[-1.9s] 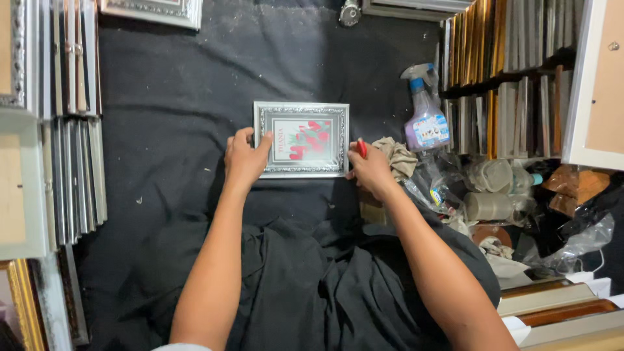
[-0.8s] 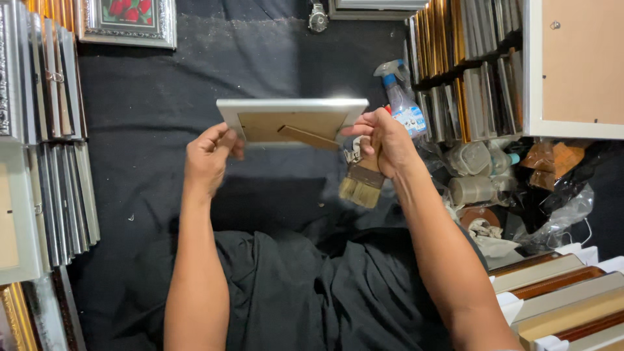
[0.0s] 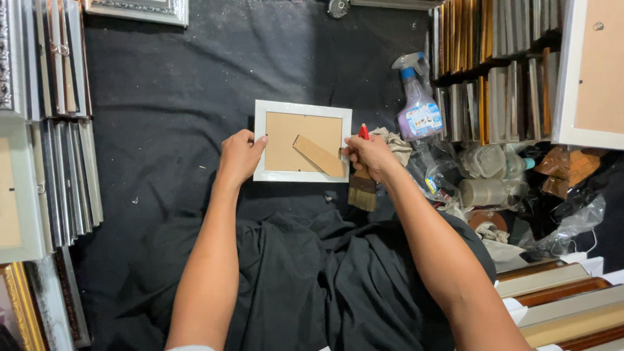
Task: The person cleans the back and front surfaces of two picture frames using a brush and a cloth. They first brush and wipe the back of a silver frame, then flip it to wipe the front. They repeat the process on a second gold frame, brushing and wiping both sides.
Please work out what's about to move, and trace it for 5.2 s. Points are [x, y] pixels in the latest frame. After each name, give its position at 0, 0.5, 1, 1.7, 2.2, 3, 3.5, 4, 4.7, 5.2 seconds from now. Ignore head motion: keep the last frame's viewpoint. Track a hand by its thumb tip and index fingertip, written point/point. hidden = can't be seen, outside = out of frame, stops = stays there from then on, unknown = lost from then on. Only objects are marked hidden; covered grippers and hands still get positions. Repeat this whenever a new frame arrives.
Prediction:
paintbrush with red-tipped wooden handle: [363, 174] [361, 172] [360, 171] [313, 161] [267, 116] [298, 71] [299, 88] [339, 105] [394, 114] [373, 151]
left hand: [267, 140]/[257, 143] [263, 141]/[254, 148] [263, 139]/[255, 147] [247, 155]/[232, 147] [249, 171]/[243, 165] [274, 141]/[256, 131] [300, 153]/[284, 116] [307, 164]/[287, 123] [306, 167]/[287, 123] [307, 160]/[299, 130]
right hand: [344, 141]/[345, 144] [346, 142]/[343, 139] [348, 143]/[345, 137] [315, 151]/[311, 153] [270, 110]/[276, 116] [303, 59]/[301, 70] [309, 80]/[306, 86] [348, 96]/[346, 105] [400, 111]/[395, 115] [371, 146]/[369, 142]

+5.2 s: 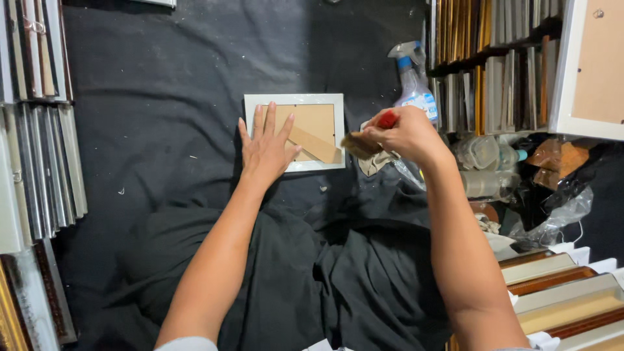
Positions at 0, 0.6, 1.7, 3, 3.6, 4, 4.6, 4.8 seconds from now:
paintbrush with red-tipped wooden handle: [369, 138] [360, 93] [360, 162] [376, 155] [376, 152] [376, 152] [360, 150] [375, 114]
left hand: [301, 148]/[292, 118] [300, 144]/[291, 117] [294, 134]/[285, 110] [299, 153]/[297, 119] [304, 153]/[312, 138] stops
right hand: [367, 134]/[365, 130] [364, 111]/[357, 96] [357, 164]/[352, 160] [378, 144]/[393, 158] [374, 149]/[378, 152] [372, 148]/[376, 152] [358, 147]/[367, 154] [377, 112]/[374, 111]

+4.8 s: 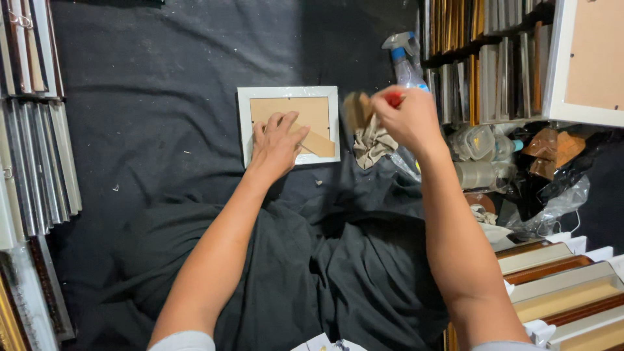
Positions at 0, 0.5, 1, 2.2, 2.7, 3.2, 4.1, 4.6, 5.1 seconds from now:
paintbrush with red-tipped wooden handle: [369, 105] [371, 103] [369, 146] [372, 90] [274, 86] [339, 99] [266, 101] [265, 126] [267, 167]
left hand: [298, 149]/[308, 132] [300, 147]/[307, 131] [301, 144]/[306, 129] [291, 123]/[285, 101] [244, 115]/[235, 112] [242, 111]/[234, 109] [229, 97]/[226, 97] [233, 97]/[231, 96] [238, 103]/[233, 103]
right hand: [371, 103]/[368, 102] [377, 100]/[371, 97] [365, 133]/[376, 148] [376, 88]/[372, 84] [282, 77]/[280, 85] [349, 102]/[344, 93] [272, 102]/[267, 95] [267, 129]/[263, 123] [276, 172]/[268, 164]

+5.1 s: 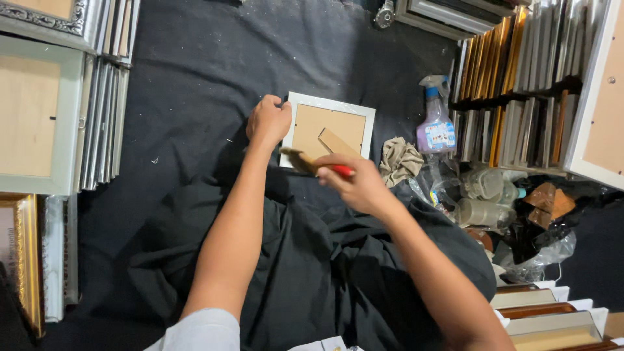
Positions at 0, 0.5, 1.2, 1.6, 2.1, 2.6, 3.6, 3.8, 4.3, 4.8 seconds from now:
paintbrush with red-tipped wooden handle: [314, 165] [316, 159] [342, 157] [378, 155] [403, 153] [381, 159] [381, 126] [383, 133] [329, 119] [325, 139]
left hand: [286, 104]/[278, 103] [294, 132]/[276, 125] [294, 133]/[273, 122] [321, 139]/[319, 109] [330, 159]/[341, 132] [329, 155]/[334, 134] [338, 165]/[343, 152] [337, 165]/[342, 153] [286, 121]/[278, 118] [282, 116]/[272, 118]
right hand: [323, 170]/[315, 162] [323, 160]/[323, 155] [346, 153]/[347, 153] [383, 150]/[384, 151] [411, 148]/[412, 150] [383, 157]/[383, 157] [386, 111]/[384, 120] [388, 117]/[388, 134] [334, 121]/[335, 115] [331, 132]/[326, 140]

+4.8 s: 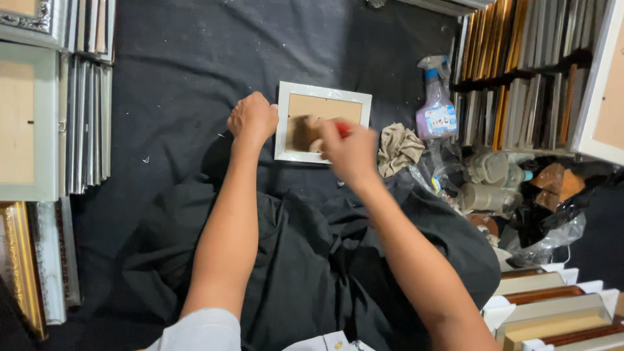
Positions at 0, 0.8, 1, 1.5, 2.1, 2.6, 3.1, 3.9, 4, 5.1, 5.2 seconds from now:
small silver picture frame: [323, 124] [322, 125] [322, 125] [322, 124] [322, 124] [322, 124] [334, 124] [336, 123] [337, 121] [332, 113] [333, 114]
paintbrush with red-tipped wooden handle: [318, 130] [413, 101] [404, 107] [400, 111] stops
beige cleaning cloth: [400, 148] [400, 148] [400, 148] [418, 151] [363, 129] [384, 143] [355, 175] [317, 185] [313, 184] [308, 140] [311, 118]
left hand: [274, 108]/[264, 109] [282, 115]/[265, 112] [284, 118]/[264, 114] [289, 108]/[273, 107] [338, 107]/[337, 111] [315, 108]/[291, 104] [313, 111]/[303, 118] [316, 110]/[307, 117] [317, 109]/[306, 116] [287, 73]/[302, 90] [288, 79]/[297, 91]
right hand: [324, 122]/[319, 131] [402, 111]/[410, 96] [399, 134]/[406, 108] [431, 131]/[429, 140] [372, 144]/[371, 134] [373, 122]/[373, 116] [323, 184]/[330, 153] [312, 195]/[314, 162] [312, 196]/[313, 164] [303, 164]/[300, 133] [306, 145]/[306, 110]

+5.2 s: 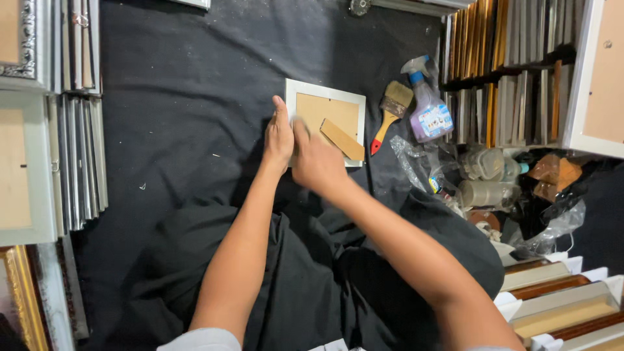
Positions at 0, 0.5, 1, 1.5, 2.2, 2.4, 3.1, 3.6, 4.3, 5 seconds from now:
small silver picture frame: [325, 124] [316, 136] [316, 137] [317, 135] [319, 136] [315, 139] [316, 137] [313, 135] [311, 134] [324, 137]
beige cleaning cloth: [301, 137] [312, 167] [323, 105] [321, 111] [366, 134] [364, 153] [324, 146] [347, 151] [312, 182] [328, 135]
left hand: [277, 95]/[287, 104] [286, 100]/[281, 113] [289, 105]/[281, 110] [291, 104]/[282, 112] [290, 104]/[282, 112] [288, 105]/[279, 114] [288, 103]/[279, 113] [285, 100]/[278, 113] [282, 102]/[274, 113] [300, 106]/[293, 120]
right hand: [301, 157]/[297, 122] [310, 151]/[300, 142] [320, 126]/[318, 101] [325, 128]/[318, 99] [370, 127]/[357, 102] [379, 159]/[356, 143] [328, 180]/[324, 146] [338, 176]/[349, 148] [314, 198]/[314, 161] [327, 159]/[331, 121]

